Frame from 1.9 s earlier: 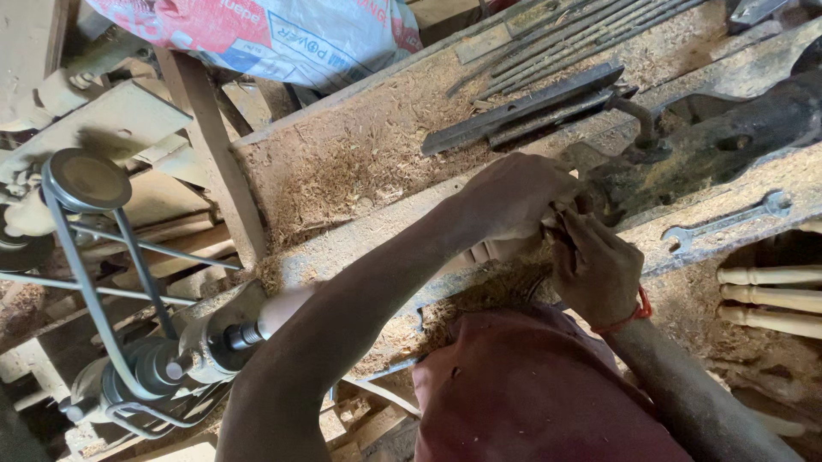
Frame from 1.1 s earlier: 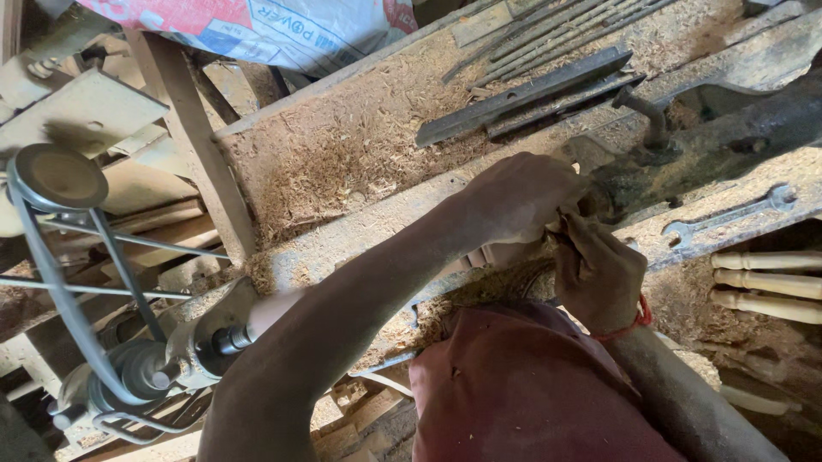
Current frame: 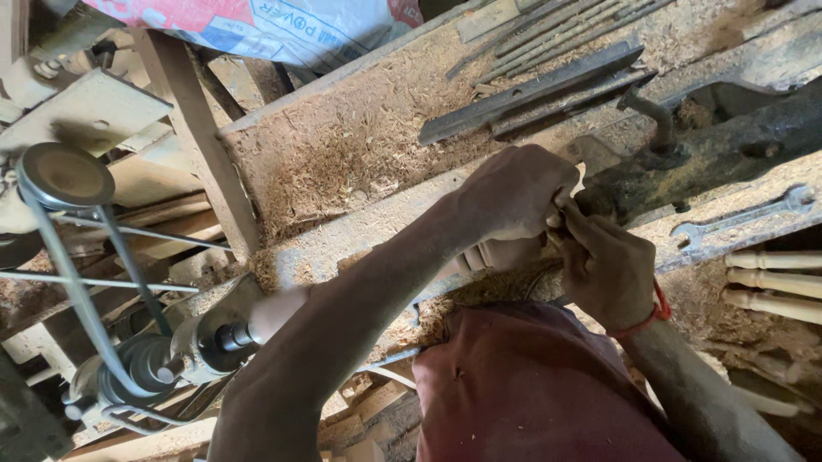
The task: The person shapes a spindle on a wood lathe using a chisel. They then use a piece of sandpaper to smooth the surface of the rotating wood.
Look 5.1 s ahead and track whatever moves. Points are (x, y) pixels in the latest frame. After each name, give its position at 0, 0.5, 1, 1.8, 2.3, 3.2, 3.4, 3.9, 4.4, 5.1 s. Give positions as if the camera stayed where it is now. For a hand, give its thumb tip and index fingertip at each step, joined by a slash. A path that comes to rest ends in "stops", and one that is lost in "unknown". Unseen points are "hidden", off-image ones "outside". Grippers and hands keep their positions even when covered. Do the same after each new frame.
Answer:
folded reddish-brown sandpaper: (556, 216) (552, 213) (552, 213) (557, 207) (576, 194) (552, 207) (550, 207) (554, 204) (560, 195) (562, 230)
left hand: (550, 222)/(557, 197) (549, 216)/(539, 199) (550, 209)/(536, 197) (554, 200)/(533, 184) (556, 175)/(553, 174) (534, 190)/(529, 192) (536, 192)/(531, 188) (540, 185)/(534, 184) (554, 176)/(548, 175) (545, 212)/(550, 211)
right hand: (566, 231)/(563, 196) (569, 225)/(559, 200) (565, 215)/(554, 198) (571, 204)/(558, 197) (591, 199)/(582, 184) (565, 210)/(552, 201) (564, 210)/(551, 195) (555, 206)/(551, 196) (570, 203)/(568, 205) (568, 242)/(568, 205)

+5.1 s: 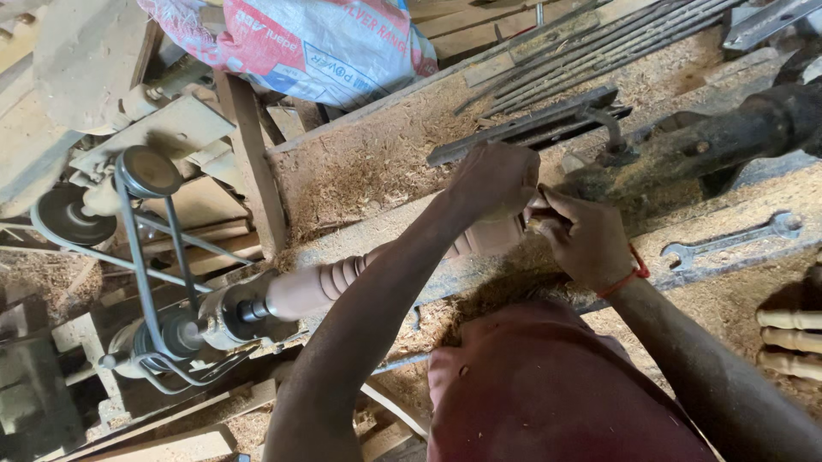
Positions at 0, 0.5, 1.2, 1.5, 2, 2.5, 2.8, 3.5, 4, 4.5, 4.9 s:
folded reddish-brown sandpaper: (537, 208) (533, 199) (539, 198) (540, 198) (543, 204) (546, 182) (542, 198) (536, 202) (555, 204) (535, 200) (536, 190)
left hand: (524, 194)/(526, 192) (522, 190)/(520, 184) (533, 188)/(526, 180) (536, 187)/(528, 182) (542, 185)/(532, 185) (536, 179)/(535, 176) (535, 187)/(533, 182) (534, 190)/(524, 188) (553, 184)/(560, 186) (539, 189)/(538, 190) (529, 191)/(535, 188)
right hand: (542, 217)/(540, 185) (537, 200)/(530, 180) (548, 205)/(540, 191) (547, 200)/(536, 184) (557, 210)/(553, 193) (559, 205)/(551, 192) (548, 210)/(548, 197) (540, 209)/(544, 183) (561, 218)/(555, 198) (542, 223)/(550, 181) (545, 218)/(546, 176)

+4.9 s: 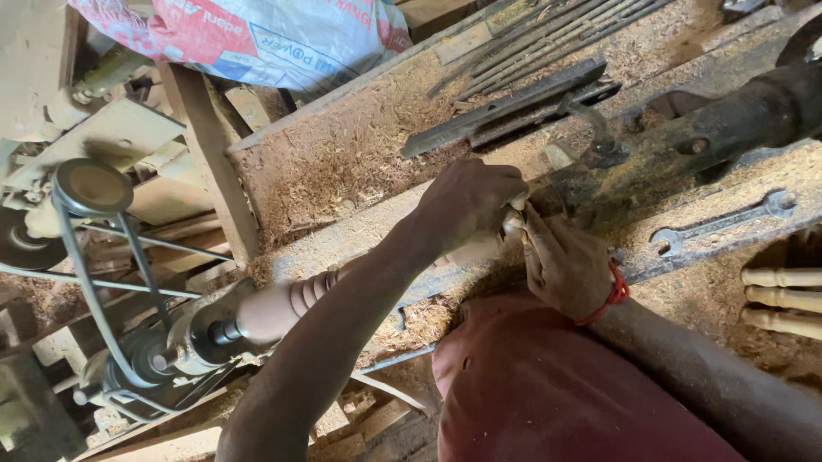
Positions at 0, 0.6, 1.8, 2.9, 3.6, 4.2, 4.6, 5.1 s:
folded reddish-brown sandpaper: (518, 209) (494, 192) (518, 200) (514, 193) (496, 180) (507, 185) (517, 191) (516, 197)
left hand: (511, 209)/(517, 206) (485, 185)/(505, 189) (513, 208)/(506, 186) (513, 192)/(505, 190) (489, 172)/(501, 172) (496, 179)/(516, 177) (508, 179)/(504, 191) (502, 179)/(507, 191)
right hand: (530, 241)/(527, 198) (504, 225)/(507, 191) (556, 219)/(544, 186) (536, 215)/(519, 195) (514, 220)/(496, 177) (521, 213)/(508, 182) (550, 216)/(511, 179) (549, 219)/(510, 185)

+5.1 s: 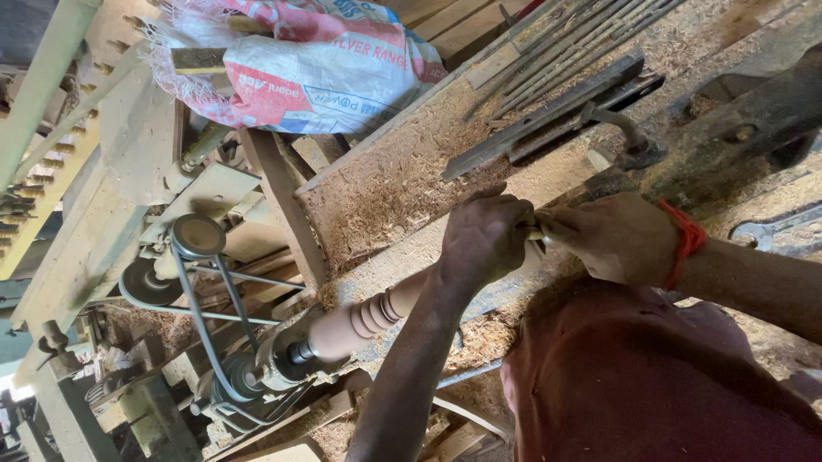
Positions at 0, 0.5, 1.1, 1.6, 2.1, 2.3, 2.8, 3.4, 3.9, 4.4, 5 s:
folded reddish-brown sandpaper: (538, 230) (533, 229) (530, 226) (538, 231) (542, 228) (539, 232) (537, 240) (538, 239) (543, 235) (637, 243) (641, 252)
left hand: (521, 213)/(527, 224) (522, 214)/(528, 220) (527, 209)/(527, 218) (535, 223)/(532, 222) (538, 214)/(537, 220) (534, 222)/(538, 225) (529, 224)/(535, 228) (538, 237)/(541, 226) (541, 219)/(544, 222) (530, 272)/(541, 240) (563, 290)/(549, 249)
right hand: (576, 249)/(530, 218) (575, 253)/(522, 216) (570, 258)/(533, 223) (567, 261)/(543, 226) (574, 272)/(554, 224) (577, 262)/(553, 227) (561, 261)/(543, 241) (551, 259)/(538, 233) (564, 262)/(548, 222) (648, 258)/(630, 232) (663, 270)/(638, 238)

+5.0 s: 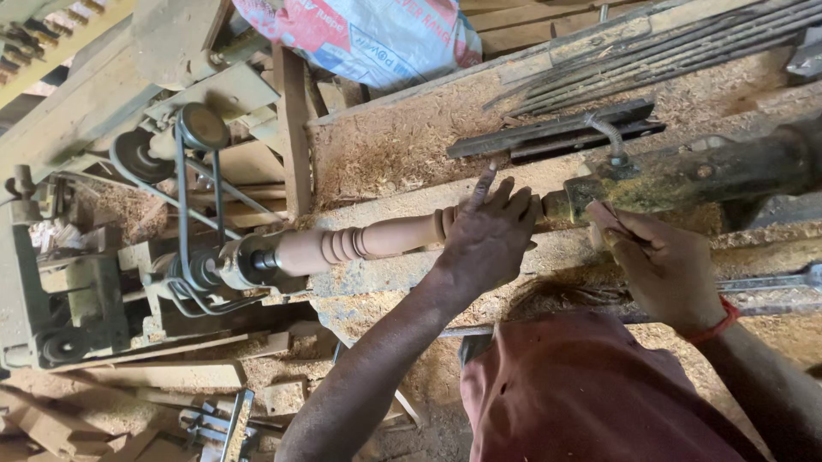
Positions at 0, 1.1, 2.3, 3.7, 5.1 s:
folded reddish-brown sandpaper: (604, 218) (525, 216) (522, 212) (508, 201) (518, 206)
left hand: (527, 239)/(527, 203) (502, 207)/(511, 198) (484, 205)/(510, 175) (487, 189)/(503, 164) (460, 213)/(492, 211)
right hand: (616, 237)/(605, 206) (537, 238)/(524, 217) (561, 211)/(536, 219) (535, 216)/(527, 187) (577, 209)/(568, 189)

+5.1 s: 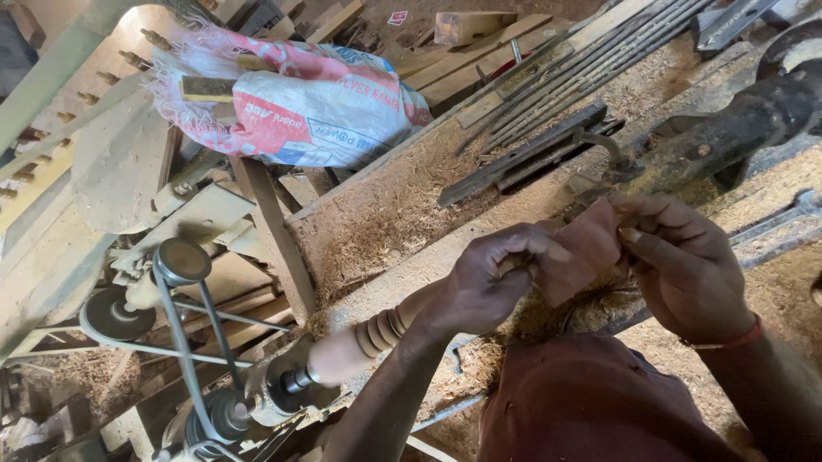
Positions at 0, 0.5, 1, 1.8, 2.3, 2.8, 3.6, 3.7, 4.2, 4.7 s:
folded reddish-brown sandpaper: (581, 250) (586, 251) (581, 262) (598, 268) (586, 274) (583, 269) (573, 244) (567, 245) (548, 252) (546, 253)
left hand: (523, 275)/(561, 264) (528, 271)/(562, 252) (545, 280)/(585, 260) (565, 279)/(607, 266) (588, 267)/(589, 254) (567, 244)/(562, 245) (544, 240)/(561, 233) (542, 230)/(558, 225) (519, 241)/(547, 234) (522, 243)/(549, 230)
right hand: (637, 236)/(623, 220) (624, 237)/(635, 199) (611, 240)/(606, 226) (602, 284)/(593, 259) (607, 285)/(599, 275) (598, 293)/(585, 245) (585, 258)/(578, 235) (585, 261)/(579, 240) (553, 265)/(552, 230) (550, 267)/(543, 236)

